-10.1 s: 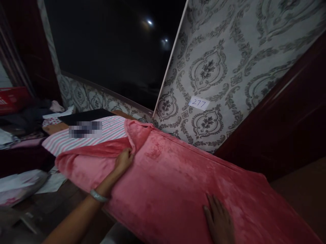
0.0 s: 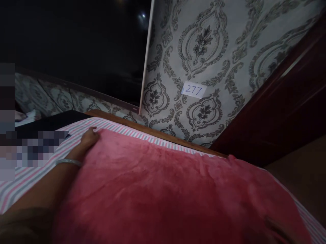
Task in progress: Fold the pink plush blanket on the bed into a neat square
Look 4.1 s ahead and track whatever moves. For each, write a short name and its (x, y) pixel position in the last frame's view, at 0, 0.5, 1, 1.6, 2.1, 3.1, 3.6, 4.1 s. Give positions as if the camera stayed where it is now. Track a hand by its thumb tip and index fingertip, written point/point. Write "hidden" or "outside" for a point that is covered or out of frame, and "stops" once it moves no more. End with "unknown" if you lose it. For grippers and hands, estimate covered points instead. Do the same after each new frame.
pink plush blanket: (173, 193) (163, 192) (157, 192) (155, 189) (151, 189) (149, 200) (138, 163) (142, 182)
left hand: (99, 131)/(96, 127) (103, 133)/(99, 133) (102, 130)/(98, 132) (104, 131)/(100, 132) (102, 130)/(97, 129) unknown

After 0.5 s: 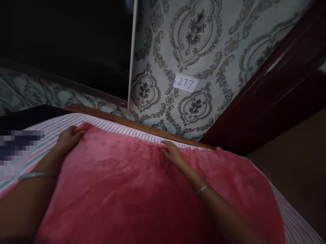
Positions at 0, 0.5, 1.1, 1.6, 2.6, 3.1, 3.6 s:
pink plush blanket: (155, 190) (150, 190) (147, 188) (143, 188) (140, 204) (124, 169) (134, 182)
right hand: (163, 149)/(160, 143) (160, 144)/(157, 145) (162, 156)/(160, 153) (169, 154)/(169, 154) (220, 141)/(216, 147) outside/(307, 137) (167, 137)/(167, 138)

